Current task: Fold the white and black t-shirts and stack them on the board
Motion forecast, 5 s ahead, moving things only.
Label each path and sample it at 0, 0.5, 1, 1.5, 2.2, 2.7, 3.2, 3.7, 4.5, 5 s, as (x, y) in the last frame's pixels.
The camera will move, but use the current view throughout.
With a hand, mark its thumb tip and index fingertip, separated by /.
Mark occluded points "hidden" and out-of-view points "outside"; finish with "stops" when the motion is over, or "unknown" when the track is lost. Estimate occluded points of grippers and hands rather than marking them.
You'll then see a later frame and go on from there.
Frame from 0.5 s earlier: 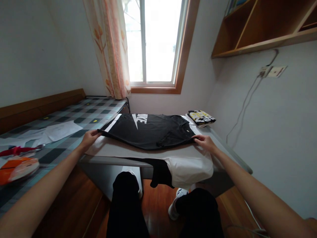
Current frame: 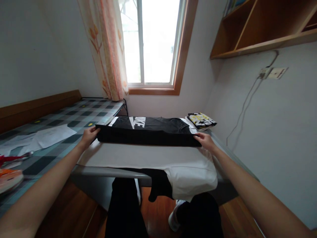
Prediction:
left hand: (102, 128)/(102, 128) (110, 128)/(110, 129) (111, 130)/(109, 129) (104, 130)/(103, 127) (102, 133)/(98, 137) (101, 133)/(97, 138) (106, 131)/(102, 131) (112, 141)/(117, 140) (103, 148)/(106, 150) (113, 140)/(114, 141)
right hand: (193, 136)/(192, 136) (190, 136)/(189, 136) (190, 136)/(190, 135) (203, 133)/(204, 132) (214, 137)/(212, 134) (215, 137)/(212, 135) (201, 133)/(200, 131) (196, 145)/(185, 140) (196, 151)/(189, 148) (184, 138)/(183, 139)

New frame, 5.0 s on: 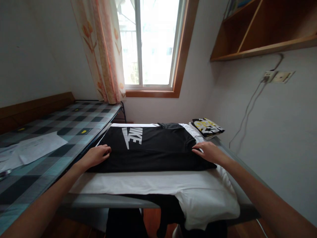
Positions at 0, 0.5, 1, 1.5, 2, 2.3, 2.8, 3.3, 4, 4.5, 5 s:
left hand: (110, 155)/(111, 155) (131, 141)/(131, 142) (130, 141)/(130, 142) (129, 142)/(130, 143) (130, 141)/(130, 142) (134, 138)/(134, 139) (162, 132)/(163, 129) (159, 133)/(161, 130) (169, 137)/(169, 134) (168, 137)/(168, 132) (161, 132)/(161, 130)

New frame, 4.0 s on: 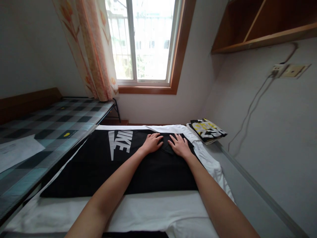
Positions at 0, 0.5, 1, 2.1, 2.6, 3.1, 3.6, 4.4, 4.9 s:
left hand: (162, 142)/(163, 138) (162, 142)/(163, 136) (154, 135)/(154, 133) (95, 133)/(99, 130) (89, 134)/(92, 133) (66, 164)/(73, 162) (65, 170)/(70, 168) (128, 161)/(130, 151) (90, 150)/(87, 146)
right hand: (168, 141)/(170, 136) (169, 140)/(170, 135) (170, 140)/(170, 136) (179, 134)/(176, 132) (182, 132)/(180, 132) (194, 161)/(191, 161) (197, 162)/(193, 163) (167, 156)/(167, 146) (178, 154)/(178, 146)

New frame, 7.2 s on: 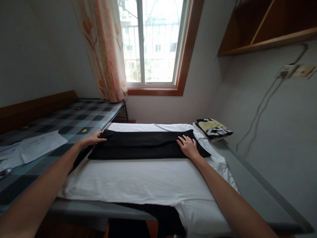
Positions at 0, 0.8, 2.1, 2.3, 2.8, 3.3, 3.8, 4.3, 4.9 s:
black Nike t-shirt: (148, 145) (162, 145) stops
left hand: (108, 140)/(105, 136) (150, 139)/(145, 137) (147, 139)/(145, 139) (146, 140)/(146, 139) (144, 144)/(145, 143) (146, 139)/(149, 138) (140, 141)/(140, 134) (147, 140)/(143, 137) (150, 139)/(151, 139)

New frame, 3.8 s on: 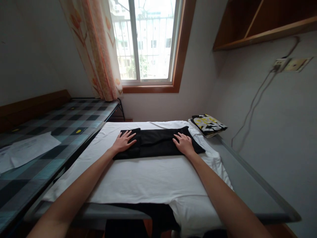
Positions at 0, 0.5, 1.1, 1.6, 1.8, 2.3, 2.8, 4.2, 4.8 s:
left hand: (135, 139)/(135, 133) (142, 138)/(138, 136) (145, 138)/(146, 137) (137, 137)/(139, 131) (135, 136)/(138, 132) (136, 137)/(136, 131) (144, 140)/(142, 133) unknown
right hand: (174, 139)/(174, 135) (174, 139)/(174, 135) (174, 139)/(174, 135) (145, 148)/(142, 142) (142, 149)/(140, 143) (142, 149)/(140, 143) (156, 140)/(156, 135) (184, 135)/(188, 133) (163, 126)/(165, 126)

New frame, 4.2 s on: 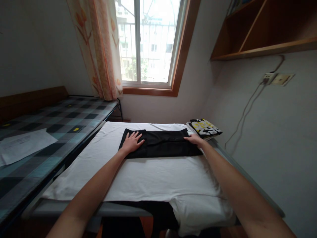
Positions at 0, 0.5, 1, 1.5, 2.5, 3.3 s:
black Nike t-shirt: (159, 143) (153, 141) (147, 143) (147, 144) hidden (155, 143)
right hand: (183, 137)/(186, 136) (164, 128)/(166, 128) (151, 140)/(153, 133) (167, 133)/(167, 132) unknown

